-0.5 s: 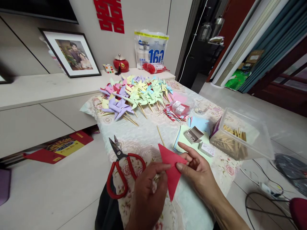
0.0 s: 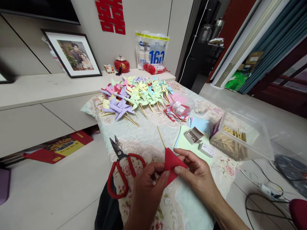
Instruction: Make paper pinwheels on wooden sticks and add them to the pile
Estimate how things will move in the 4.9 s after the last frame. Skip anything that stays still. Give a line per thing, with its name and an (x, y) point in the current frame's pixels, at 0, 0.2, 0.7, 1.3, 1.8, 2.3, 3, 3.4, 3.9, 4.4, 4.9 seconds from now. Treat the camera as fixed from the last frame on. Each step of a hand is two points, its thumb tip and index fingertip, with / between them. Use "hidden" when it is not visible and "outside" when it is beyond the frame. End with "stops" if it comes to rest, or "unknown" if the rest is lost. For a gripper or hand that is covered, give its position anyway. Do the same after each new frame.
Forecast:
red paper square: (173, 164) (174, 163) (173, 166) (172, 169) (167, 175) (167, 168) (166, 166) (166, 167) (167, 168) (167, 166) (173, 179)
left hand: (166, 171)/(167, 169) (167, 172)/(168, 170) (168, 171)/(170, 170) (163, 171)/(170, 171) (158, 182)/(166, 178) (157, 180)/(163, 170) (160, 181)/(165, 171) (160, 182)/(165, 172) (164, 185)/(167, 173) (160, 179)/(167, 169) (160, 178)/(166, 166)
right hand: (174, 166)/(174, 151) (174, 166)/(172, 156) (174, 167)/(174, 170) (178, 169)/(172, 172) (176, 183)/(167, 182) (171, 173)/(165, 168) (172, 170)/(165, 159) (173, 172)/(166, 162) (178, 176)/(171, 167) (180, 176)/(174, 176) (186, 169)/(179, 169)

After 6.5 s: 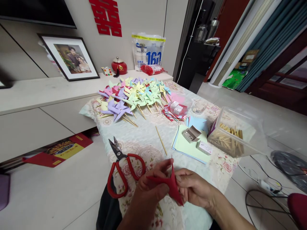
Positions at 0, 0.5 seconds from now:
red paper square: (172, 185) (162, 172)
left hand: (169, 187)/(167, 187) (166, 173)/(167, 173)
right hand: (176, 180)/(170, 185) (173, 170)/(172, 179)

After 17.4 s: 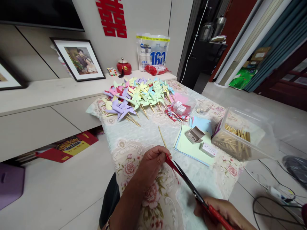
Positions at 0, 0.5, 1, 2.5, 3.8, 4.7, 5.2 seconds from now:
red paper square: (171, 164) (170, 162) (166, 158) (167, 134) (164, 134) (162, 135) (161, 139)
left hand: (170, 156)/(170, 158) (170, 155)/(169, 157) (165, 150)/(165, 152) (164, 133)/(162, 130) (159, 132)/(163, 133) (158, 132)/(161, 131) (165, 136)/(161, 133)

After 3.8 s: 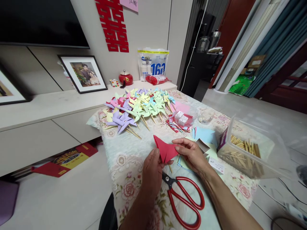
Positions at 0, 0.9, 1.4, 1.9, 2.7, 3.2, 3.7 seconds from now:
red paper square: (166, 150) (164, 151) (163, 156) (162, 153) (171, 155) (175, 164) (172, 160)
left hand: (161, 149)/(166, 148) (159, 148)/(163, 146) (167, 153)/(164, 149) (165, 149)/(162, 146) (156, 147)/(162, 148) (178, 163)/(176, 154) (176, 158)/(174, 155)
right hand: (174, 148)/(174, 143) (174, 151)/(172, 145) (172, 156)/(170, 150) (179, 152)/(169, 144) (178, 147)/(176, 138) (178, 154)/(173, 143) (175, 153)/(173, 138)

